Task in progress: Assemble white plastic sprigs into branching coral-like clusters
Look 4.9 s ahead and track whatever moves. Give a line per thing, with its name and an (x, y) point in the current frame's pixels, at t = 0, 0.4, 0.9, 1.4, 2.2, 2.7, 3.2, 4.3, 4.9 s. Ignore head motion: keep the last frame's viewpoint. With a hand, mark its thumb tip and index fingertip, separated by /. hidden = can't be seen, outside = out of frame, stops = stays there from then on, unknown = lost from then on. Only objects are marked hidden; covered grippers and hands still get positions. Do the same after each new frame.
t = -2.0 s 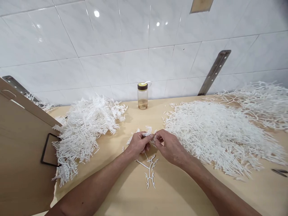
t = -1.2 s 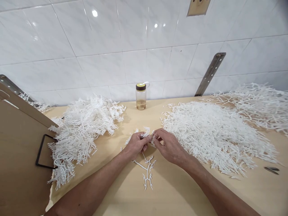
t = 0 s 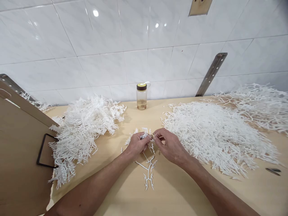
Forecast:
right hand: (155, 137)/(155, 140) (154, 139)/(153, 141) (154, 139)/(153, 142) (151, 146)/(152, 150) (161, 133)/(159, 131) (154, 138)/(154, 139) (154, 137)/(154, 140) (187, 119)/(188, 116) (158, 133)/(158, 136)

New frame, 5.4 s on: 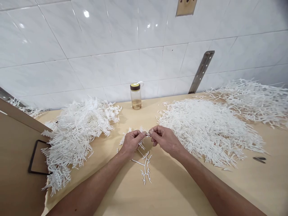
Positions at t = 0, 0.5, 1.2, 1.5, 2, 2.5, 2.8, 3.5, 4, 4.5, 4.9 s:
left hand: (148, 132)/(142, 139) (146, 131)/(142, 138) (146, 131)/(142, 140) (146, 132)/(143, 140) (147, 134)/(143, 141) (147, 133)/(143, 140) (145, 133)/(141, 141) (148, 135)/(147, 142) (150, 137)/(146, 143) (147, 139)/(146, 144) (148, 136)/(146, 142)
right hand: (150, 132)/(150, 135) (147, 135)/(148, 139) (165, 123)/(165, 123) (160, 127)/(159, 124) (148, 137)/(148, 135) (149, 134)/(149, 136) (147, 137)/(146, 140) (165, 125)/(163, 122) (151, 136)/(150, 137) (156, 137)/(155, 140) (153, 138)/(153, 138)

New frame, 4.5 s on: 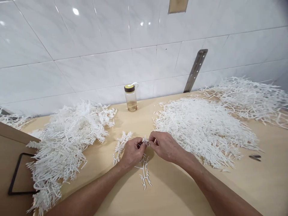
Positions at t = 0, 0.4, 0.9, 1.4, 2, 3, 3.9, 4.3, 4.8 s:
left hand: (144, 144)/(143, 150) (145, 141)/(143, 148) (142, 140)/(141, 148) (144, 140)/(143, 147) (143, 138)/(140, 145) (148, 141)/(145, 148) (146, 139)/(143, 147) (145, 139)/(143, 147) (148, 143)/(144, 151)
right hand: (153, 142)/(152, 144) (150, 143)/(150, 144) (145, 141)/(148, 143) (146, 142)/(148, 143) (144, 149)/(146, 152) (147, 137)/(148, 142) (146, 137)/(147, 141) (146, 139)/(146, 141) (153, 133)/(154, 134)

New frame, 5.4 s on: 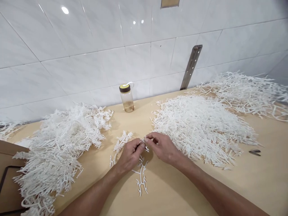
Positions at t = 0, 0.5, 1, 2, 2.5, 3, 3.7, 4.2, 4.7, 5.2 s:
white plastic branching stem with sprigs: (135, 158) (136, 157) (136, 157) (135, 157) (133, 158) (134, 159) (134, 158) (134, 161) (138, 158) (141, 145)
left hand: (145, 143)/(141, 152) (145, 143)/(142, 151) (143, 140)/(142, 146) (144, 140)/(144, 146) (144, 143)/(143, 150) (144, 144)/(145, 150) (144, 146)/(146, 152) (149, 153)/(153, 153) (157, 165)/(162, 163) (155, 163)/(164, 157)
right hand: (147, 138)/(146, 141) (146, 139)/(146, 143) (145, 139)/(144, 141) (146, 138)/(144, 141) (148, 138)/(147, 140) (162, 125)/(162, 125) (151, 137)/(150, 141) (171, 121)/(170, 119) (146, 142)/(151, 152) (147, 139)/(148, 138)

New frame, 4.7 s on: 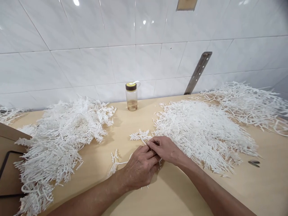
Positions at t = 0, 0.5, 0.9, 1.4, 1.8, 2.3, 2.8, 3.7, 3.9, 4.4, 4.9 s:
white plastic branching stem with sprigs: (140, 156) (144, 144) (145, 145) (144, 148) (143, 149) (143, 149) (144, 148) (142, 149) (142, 150) stops
left hand: (158, 164)/(164, 163) (158, 163)/(167, 158) (142, 140)/(145, 137) (145, 137)/(145, 138) (144, 135)/(143, 140) (146, 138)/(143, 142) (145, 135)/(143, 139) (146, 137)/(143, 143) (147, 138)/(144, 144) (150, 141)/(143, 148) (150, 142)/(143, 149)
right hand: (148, 142)/(153, 151) (150, 138)/(151, 138) (151, 138)/(153, 141) (147, 144)/(146, 143) (145, 146)/(144, 142) (147, 138)/(147, 143) (148, 139)/(148, 139) (145, 143)/(146, 147) (147, 142)/(148, 147) (149, 139)/(147, 139) (150, 134)/(148, 140)

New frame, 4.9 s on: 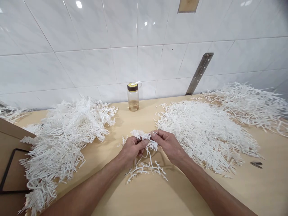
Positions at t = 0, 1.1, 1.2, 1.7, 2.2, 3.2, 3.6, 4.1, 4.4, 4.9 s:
white plastic branching stem with sprigs: (145, 151) (143, 150) (143, 150) (145, 150) (148, 147) (142, 138) (142, 138) (143, 139) (143, 140) (143, 142)
left hand: (151, 141)/(145, 148) (149, 137)/(142, 146) (148, 137)/(143, 147) (152, 140)/(148, 145) (155, 138)/(151, 141) (152, 131)/(143, 140) (152, 131)/(142, 140) (150, 132)/(141, 141) (150, 133)/(142, 141) (150, 137)/(143, 141)
right hand: (151, 133)/(149, 139) (150, 137)/(149, 142) (149, 137)/(149, 141) (152, 135)/(151, 137) (156, 133)/(155, 133) (154, 132)/(152, 133) (153, 132)/(153, 134) (154, 132)/(152, 135) (154, 134)/(152, 136) (157, 138)/(157, 140)

